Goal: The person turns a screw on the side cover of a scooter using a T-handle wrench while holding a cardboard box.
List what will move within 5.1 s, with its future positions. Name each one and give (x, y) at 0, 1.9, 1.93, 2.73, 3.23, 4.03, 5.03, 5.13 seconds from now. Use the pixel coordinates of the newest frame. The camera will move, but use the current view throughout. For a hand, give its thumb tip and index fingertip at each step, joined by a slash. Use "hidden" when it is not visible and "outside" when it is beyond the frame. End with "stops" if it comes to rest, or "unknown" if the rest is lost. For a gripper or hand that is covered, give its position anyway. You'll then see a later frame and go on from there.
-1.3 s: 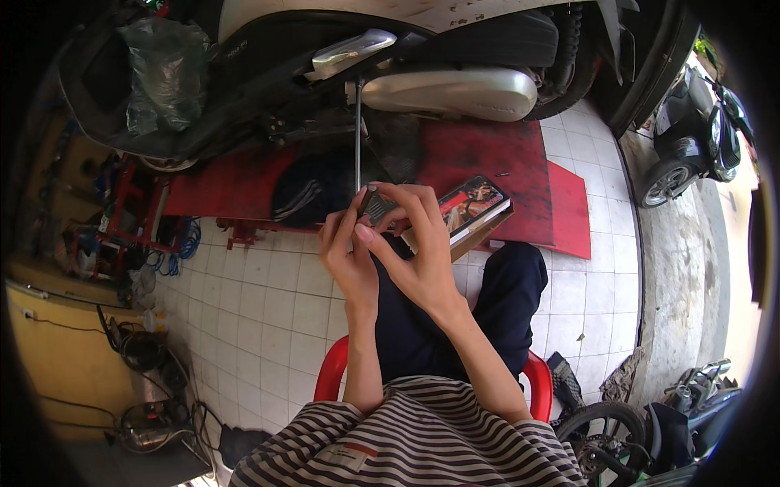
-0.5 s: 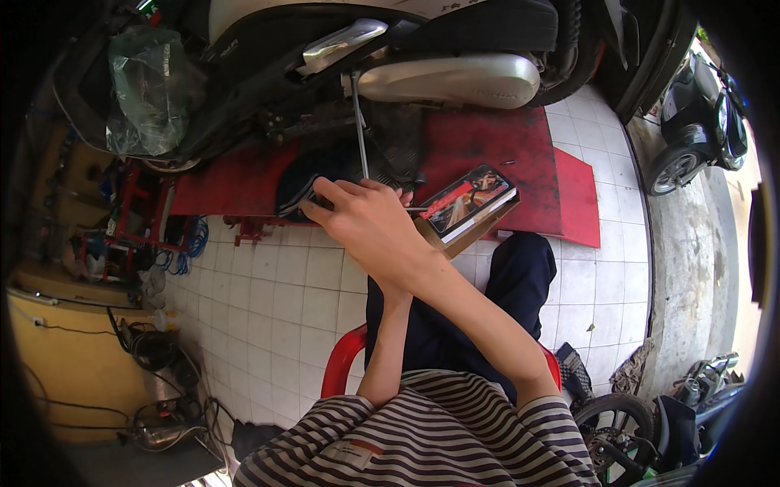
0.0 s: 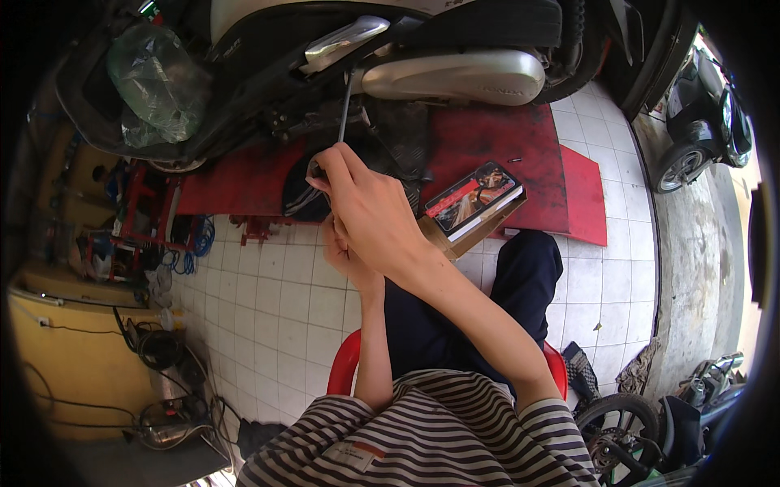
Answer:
metal T-handle wrench: (341, 134) (365, 159) (366, 159) (348, 165) (349, 156) (343, 161) stops
left hand: (363, 215)/(343, 200) (367, 207)/(366, 192) (370, 207)/(368, 190) (333, 203)/(284, 203) (351, 205)/(351, 182) (329, 208)/(313, 194) (343, 205)/(333, 186) (332, 208)/(336, 196)
right hand: (334, 191)/(331, 171) (398, 210)/(406, 196) (400, 211)/(408, 191) (403, 195)/(405, 186) (397, 201)/(407, 177) (382, 205)/(368, 203) (385, 206)/(384, 195) (384, 214)/(382, 202)

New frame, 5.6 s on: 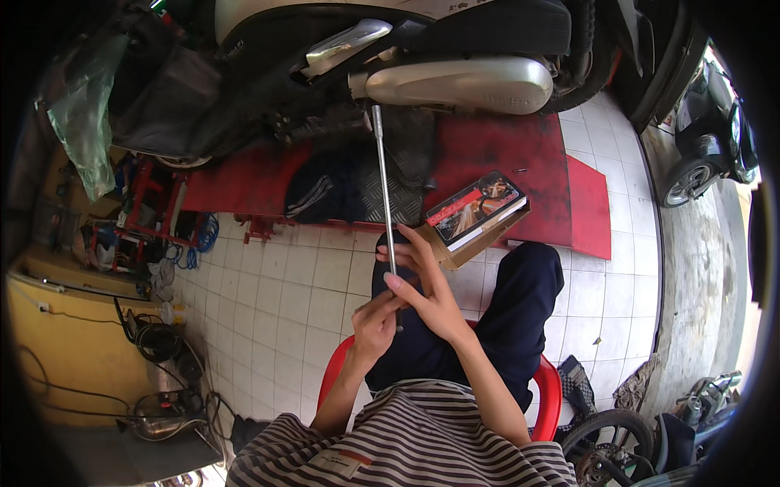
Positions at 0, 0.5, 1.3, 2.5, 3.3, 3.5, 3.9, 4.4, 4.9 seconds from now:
metal T-handle wrench: (388, 213) (500, 278) (491, 298) (510, 281) (510, 293) (511, 290) (502, 309) (510, 309) (486, 314)
left hand: (398, 305)/(401, 298) (465, 348)/(470, 334) (459, 269)/(452, 253) (458, 219)/(460, 200) (459, 247)/(459, 248) (474, 242)/(474, 247) (484, 219)/(492, 221) (436, 221)/(448, 219) (419, 237)/(432, 229)
right hand: (392, 275)/(402, 229) (482, 323)/(494, 290) (492, 322)/(489, 299) (512, 313)/(510, 288) (506, 331)/(509, 304) (505, 329)/(510, 302) (494, 344)/(500, 320) (521, 352)/(521, 333) (503, 360)/(500, 341)

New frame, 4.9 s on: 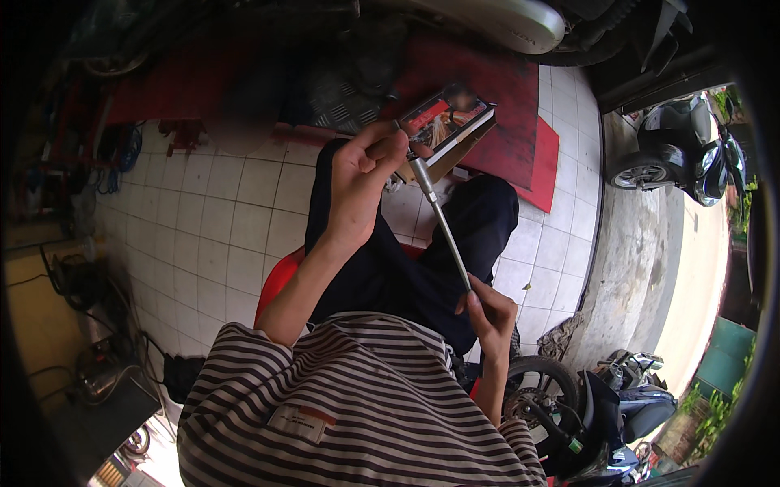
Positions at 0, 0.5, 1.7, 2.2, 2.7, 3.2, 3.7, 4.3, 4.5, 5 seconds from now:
metal T-handle wrench: (450, 241) (450, 244) (414, 200) (452, 153) (470, 129) (472, 128) (474, 129) (478, 124) (483, 122) (488, 127)
small metal screw: (399, 127) (401, 134) (380, 84) (452, 49) (463, 37) (466, 34) (466, 34) hidden hidden hidden
left hand: (404, 138)/(416, 134) (410, 149)/(423, 159) (399, 118)/(400, 103) (462, 72)/(454, 63) (472, 47)/(460, 39) (474, 44)/(462, 36) (473, 45)/(461, 39) (474, 41)/(467, 39) stops
right hand: (466, 294)/(463, 272) (465, 295)/(462, 275) (434, 270)/(436, 236) (438, 179)/(426, 170) (460, 151)/(449, 140) (459, 151)/(451, 138) (461, 151)/(452, 138) (464, 148)/(456, 135) (470, 145)/(461, 135) (477, 145)/(469, 137)

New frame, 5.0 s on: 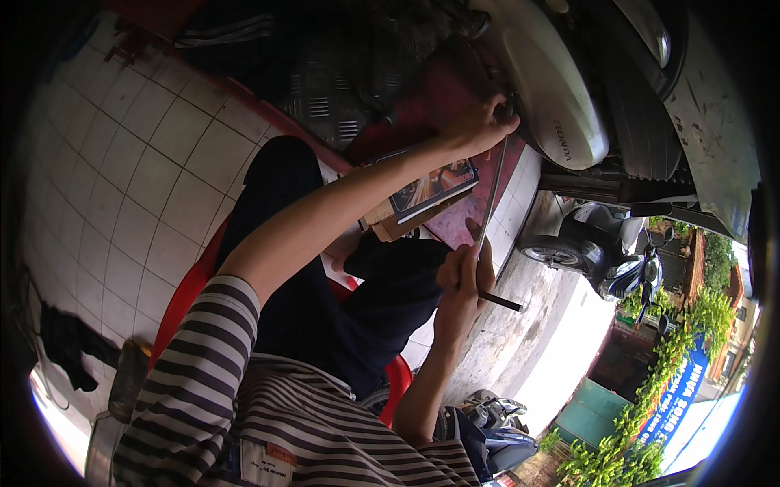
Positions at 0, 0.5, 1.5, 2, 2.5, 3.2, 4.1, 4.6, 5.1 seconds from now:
metal T-handle wrench: (486, 217) (488, 213) (486, 195) (453, 179) (462, 179) (463, 183) (457, 188) (472, 190) (456, 189)
left hand: (522, 122)/(504, 107) (523, 121)/(505, 106) (434, 237)/(435, 235) (429, 231)/(421, 226) (372, 177)/(363, 187) (445, 237)/(447, 230) (421, 229)/(414, 223) (452, 249)/(453, 234) (414, 226)/(409, 216)
right hand: (479, 243)/(467, 222) (481, 241)/(470, 219) (440, 237)/(481, 204) (418, 233)/(422, 223) (463, 255)/(459, 237) (397, 232)/(413, 226) (420, 238)/(424, 227) (418, 239)/(440, 227) (439, 236)/(403, 226)

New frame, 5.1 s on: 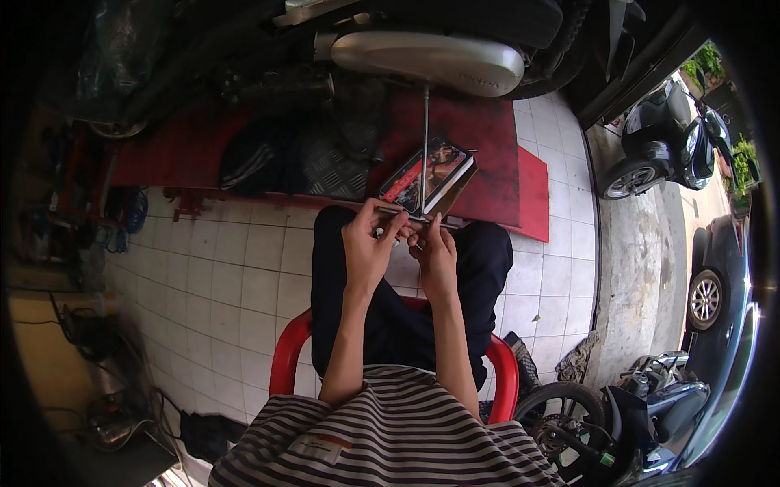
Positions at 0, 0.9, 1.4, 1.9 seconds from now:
left hand: (403, 214)/(399, 210) (389, 216)/(373, 203) (427, 213)/(423, 202) (405, 213)/(399, 208)
right hand: (443, 213)/(414, 222) (434, 213)/(412, 208) (420, 233)/(435, 207) (457, 208)/(477, 200)

